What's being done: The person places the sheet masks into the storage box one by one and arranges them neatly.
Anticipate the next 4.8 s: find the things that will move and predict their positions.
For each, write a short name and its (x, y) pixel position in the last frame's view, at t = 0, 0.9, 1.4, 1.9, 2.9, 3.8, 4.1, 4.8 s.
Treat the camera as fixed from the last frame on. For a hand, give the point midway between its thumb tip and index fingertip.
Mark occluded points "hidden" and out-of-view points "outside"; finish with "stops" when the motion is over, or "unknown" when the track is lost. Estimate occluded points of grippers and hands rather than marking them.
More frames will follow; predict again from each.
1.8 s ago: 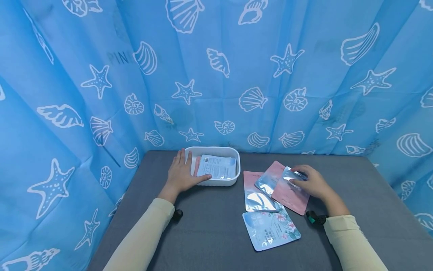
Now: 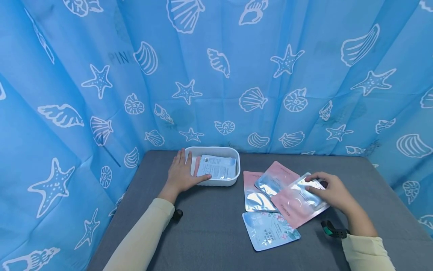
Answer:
pink and blue sheet mask packet: (301, 200) (298, 191) (282, 178) (269, 169) (257, 166) (214, 166) stops
right hand: (309, 184) (310, 174) (298, 164) (287, 156) (274, 152) (259, 165) (264, 165) (281, 170)

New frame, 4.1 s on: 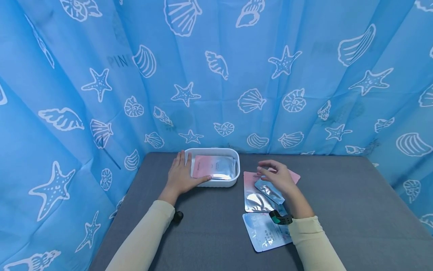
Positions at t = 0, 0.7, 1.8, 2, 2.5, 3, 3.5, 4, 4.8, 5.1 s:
pink and blue sheet mask packet: (277, 184) (277, 182) (277, 182) (276, 182) (276, 181) (277, 183) (269, 184) (268, 183) (268, 179) (270, 176)
right hand: (263, 166) (281, 171) (290, 172) (288, 174) (287, 178) (289, 178) (291, 177) (285, 178) (286, 171) (287, 166)

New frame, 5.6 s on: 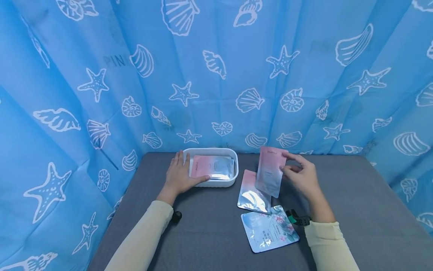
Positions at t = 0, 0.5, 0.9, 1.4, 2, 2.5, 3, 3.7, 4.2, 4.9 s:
pink and blue sheet mask packet: (271, 172) (259, 160) (255, 156) (245, 154) (245, 159) (247, 161) (244, 162) (228, 163) (223, 164) (213, 167)
right hand: (287, 160) (276, 151) (270, 146) (260, 144) (264, 150) (266, 155) (266, 159) (250, 167) (245, 170) (242, 174)

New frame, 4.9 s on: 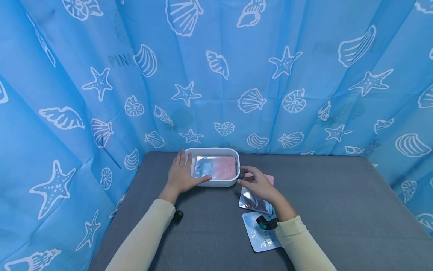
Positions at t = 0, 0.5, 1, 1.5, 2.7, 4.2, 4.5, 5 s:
pink and blue sheet mask packet: (256, 193) (256, 193) (256, 191) (257, 191) (259, 199) (275, 186) (269, 179) (254, 164)
right hand: (244, 174) (252, 177) (258, 179) (258, 181) (269, 179) (286, 168) (281, 162) (267, 148)

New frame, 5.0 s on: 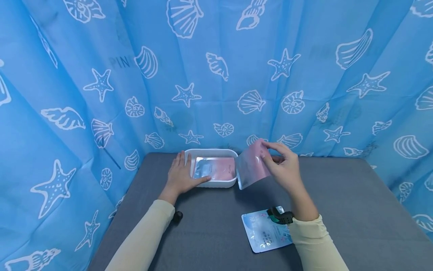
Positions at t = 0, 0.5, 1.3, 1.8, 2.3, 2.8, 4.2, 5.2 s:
pink and blue sheet mask packet: (253, 164) (243, 158) (243, 165) (235, 167) (224, 167) (222, 167) (214, 168) (214, 168)
right hand: (266, 149) (259, 142) (263, 152) (257, 161) (248, 164) (244, 168) (248, 176) (259, 210)

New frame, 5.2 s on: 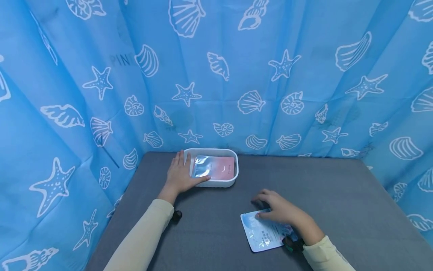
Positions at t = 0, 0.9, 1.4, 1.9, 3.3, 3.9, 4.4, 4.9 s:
blue floral sheet mask packet: (268, 229) (269, 231) (268, 233) (271, 233) (268, 185) (256, 170) (253, 166) (252, 168)
right hand: (258, 210) (264, 223) (266, 225) (271, 223) (276, 175) (267, 162) (273, 156) (271, 161)

